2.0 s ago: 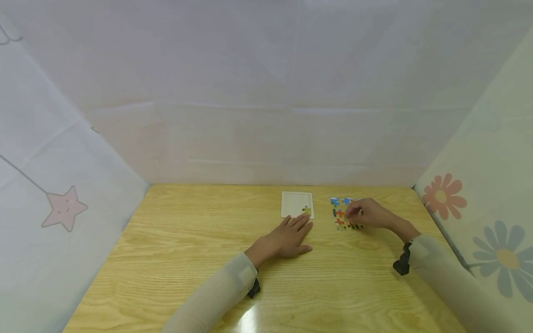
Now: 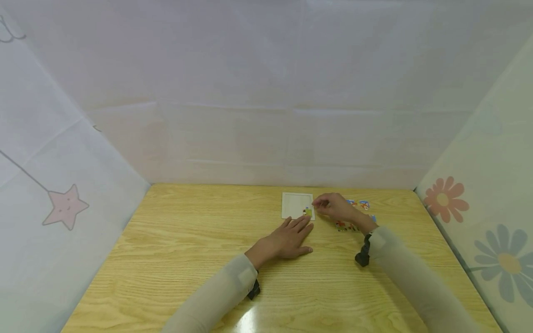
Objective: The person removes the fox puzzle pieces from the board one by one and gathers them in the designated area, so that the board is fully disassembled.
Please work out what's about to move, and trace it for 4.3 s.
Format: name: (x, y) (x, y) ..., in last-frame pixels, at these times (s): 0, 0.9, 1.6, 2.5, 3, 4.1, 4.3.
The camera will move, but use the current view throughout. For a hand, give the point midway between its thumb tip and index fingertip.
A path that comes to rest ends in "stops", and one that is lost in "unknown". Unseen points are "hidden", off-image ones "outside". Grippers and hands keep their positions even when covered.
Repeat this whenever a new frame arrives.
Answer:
yellow-green jigsaw puzzle piece: (307, 212) (307, 212) (307, 212) (306, 212) (307, 213) (318, 212) (321, 214)

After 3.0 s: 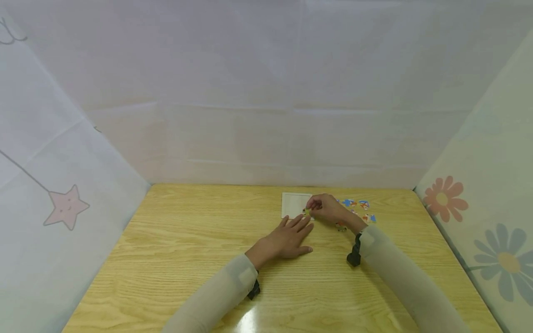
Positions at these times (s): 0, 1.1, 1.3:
yellow-green jigsaw puzzle piece: (307, 213) (318, 212) (321, 214)
right hand: (301, 211) (312, 210) (315, 211)

